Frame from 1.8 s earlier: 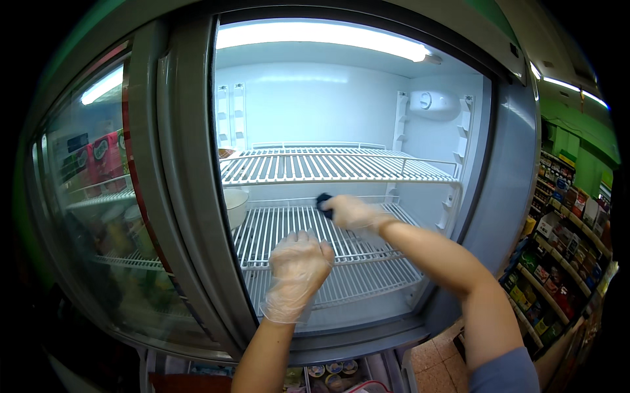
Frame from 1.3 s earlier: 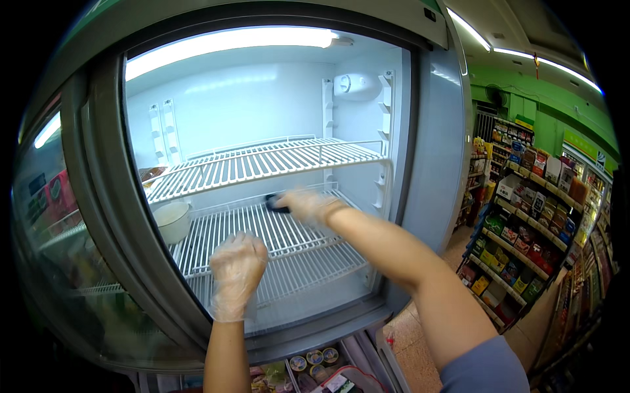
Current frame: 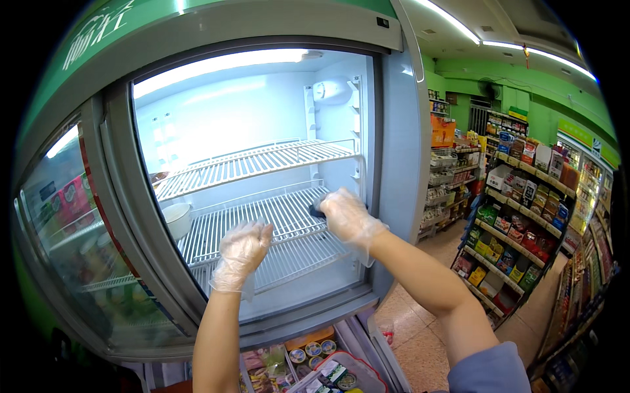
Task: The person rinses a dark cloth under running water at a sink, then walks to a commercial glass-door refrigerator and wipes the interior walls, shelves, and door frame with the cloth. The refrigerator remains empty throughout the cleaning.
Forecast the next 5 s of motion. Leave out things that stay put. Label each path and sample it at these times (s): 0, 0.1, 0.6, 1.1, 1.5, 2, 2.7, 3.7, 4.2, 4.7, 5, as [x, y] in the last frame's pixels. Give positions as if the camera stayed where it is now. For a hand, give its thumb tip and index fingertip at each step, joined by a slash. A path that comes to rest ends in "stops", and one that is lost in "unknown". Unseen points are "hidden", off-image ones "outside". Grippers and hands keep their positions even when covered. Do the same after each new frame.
dark blue cloth: [318, 209] [329, 185] [353, 191] [356, 211] [378, 68] [392, 198] [397, 233] [390, 140] [386, 274] [393, 176] [386, 261]
right hand: [331, 213]/[318, 206] [339, 201]/[332, 194] [363, 214]/[361, 209] [369, 221]/[370, 217] [388, 99]/[388, 93] [384, 224]/[384, 212] [380, 252]/[382, 247] [406, 150]/[388, 132] [393, 285]/[378, 271] [392, 190]/[388, 160] [385, 272]/[383, 254]

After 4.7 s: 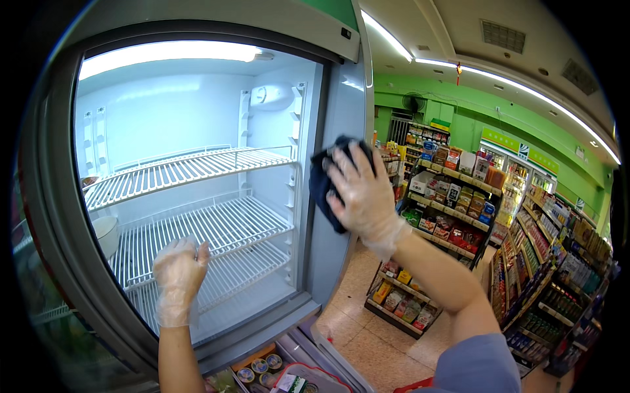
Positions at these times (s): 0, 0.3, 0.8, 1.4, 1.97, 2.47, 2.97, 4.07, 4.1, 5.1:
dark blue cloth: [335, 182] [327, 267] [346, 175] [333, 257] [349, 198] [347, 163] [350, 51] [345, 108] [344, 101] [328, 288]
right hand: [333, 196]/[330, 166] [326, 278]/[323, 260] [341, 175]/[372, 152] [325, 264]/[352, 238] [340, 203]/[346, 187] [349, 169]/[375, 130] [360, 47]/[372, 28] [355, 121]/[353, 83] [353, 112]/[348, 77] [328, 298]/[320, 288]

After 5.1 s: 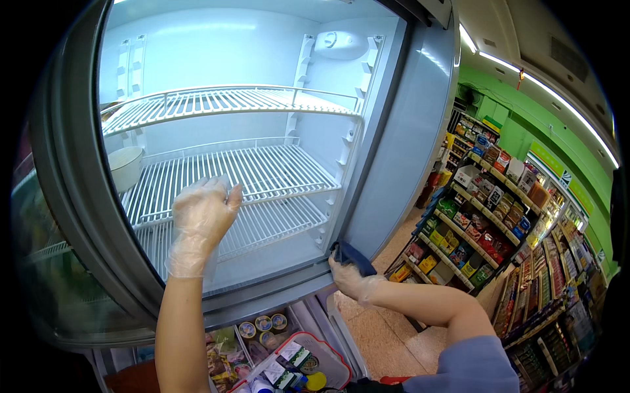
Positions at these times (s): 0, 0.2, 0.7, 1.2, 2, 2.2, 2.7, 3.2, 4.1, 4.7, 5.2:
dark blue cloth: [353, 259] [362, 238] [419, 118] [383, 198] [375, 173] [359, 154] [370, 163] [369, 150] [354, 179] [273, 168] [266, 155]
right hand: [351, 271]/[346, 257] [356, 261]/[353, 248] [399, 130]/[395, 114] [370, 212]/[369, 196] [347, 180]/[340, 171] [340, 171]/[318, 153] [358, 179]/[341, 160] [358, 170]/[342, 149] [343, 175]/[326, 169] [268, 168]/[278, 158] [274, 158]/[266, 151]

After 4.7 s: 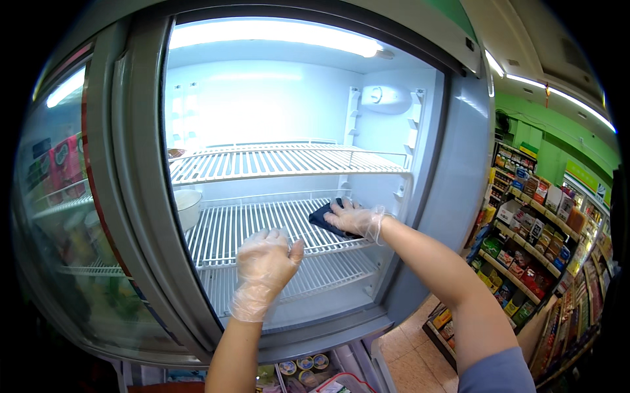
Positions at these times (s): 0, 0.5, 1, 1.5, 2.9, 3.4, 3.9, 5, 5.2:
dark blue cloth: [332, 218] [325, 205] [350, 231] [313, 222] [278, 208] [247, 235] [230, 220] [218, 235] [220, 248]
left hand: [297, 242]/[283, 242] [298, 242]/[285, 245] [301, 239]/[281, 246] [301, 242]/[286, 246] [313, 238]/[287, 207] [306, 242]/[285, 201] [309, 250]/[287, 202] [304, 251]/[288, 206] [307, 251]/[291, 209]
right hand: [327, 219]/[336, 208] [332, 208]/[325, 201] [356, 232]/[364, 230] [308, 217]/[300, 210] [280, 209]/[274, 201] [281, 237]/[272, 232] [228, 215]/[220, 207] [227, 248]/[211, 235] [225, 247]/[205, 246]

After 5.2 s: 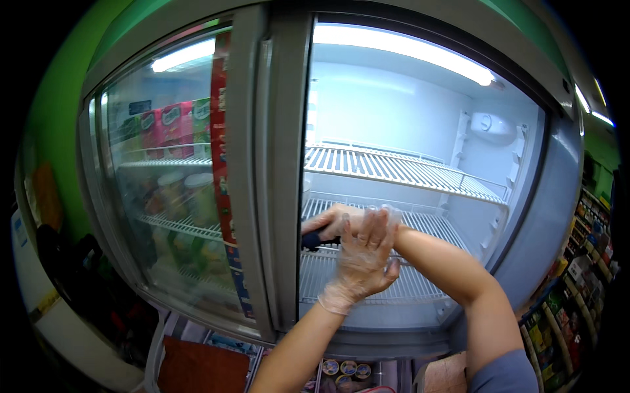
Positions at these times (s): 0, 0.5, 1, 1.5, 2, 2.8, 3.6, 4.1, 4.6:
dark blue cloth: [313, 239] [325, 234] [438, 243] [414, 230] [336, 206] [437, 219] [443, 260] [412, 352] [430, 312]
left hand: [394, 259]/[391, 216] [394, 253]/[377, 209] [391, 243]/[369, 238] [390, 245]/[369, 248] [389, 247]/[371, 247] [390, 246]/[365, 250] [389, 245]/[369, 232] [407, 331]/[408, 325] [435, 292]/[434, 267]
right hand: [318, 238]/[298, 233] [364, 242]/[351, 239] [451, 251]/[440, 250] [418, 236]/[416, 229] [352, 217]/[331, 211] [439, 230]/[433, 226] [472, 267]/[462, 254] [434, 335]/[430, 320] [450, 299]/[436, 290]

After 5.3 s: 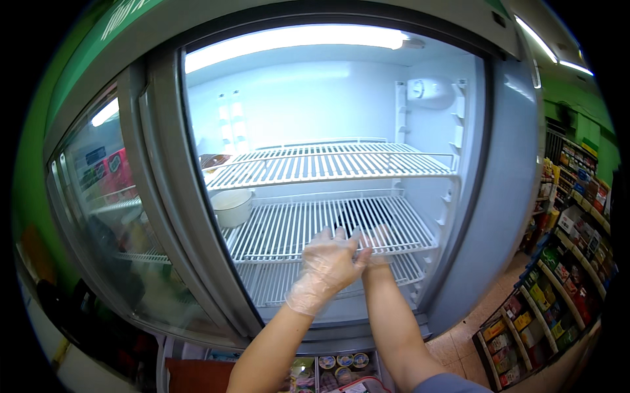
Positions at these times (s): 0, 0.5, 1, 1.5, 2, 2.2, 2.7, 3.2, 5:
dark blue cloth: [357, 216] [271, 226] [256, 246] [290, 266] [395, 259] [371, 267] [397, 251] [356, 225] [355, 288]
left hand: [367, 249]/[355, 234] [371, 250]/[353, 242] [370, 249]/[353, 238] [364, 249]/[350, 232] [365, 245]/[352, 232] [364, 245]/[353, 232] [364, 244]/[351, 235] [364, 244]/[354, 232] [329, 315]/[314, 294]
right hand: [383, 213]/[368, 207] [295, 233]/[279, 233] [276, 250]/[259, 251] [340, 254]/[322, 249] [416, 256]/[402, 244] [351, 250]/[330, 241] [413, 248]/[406, 237] [377, 223]/[363, 214] [338, 267]/[333, 265]

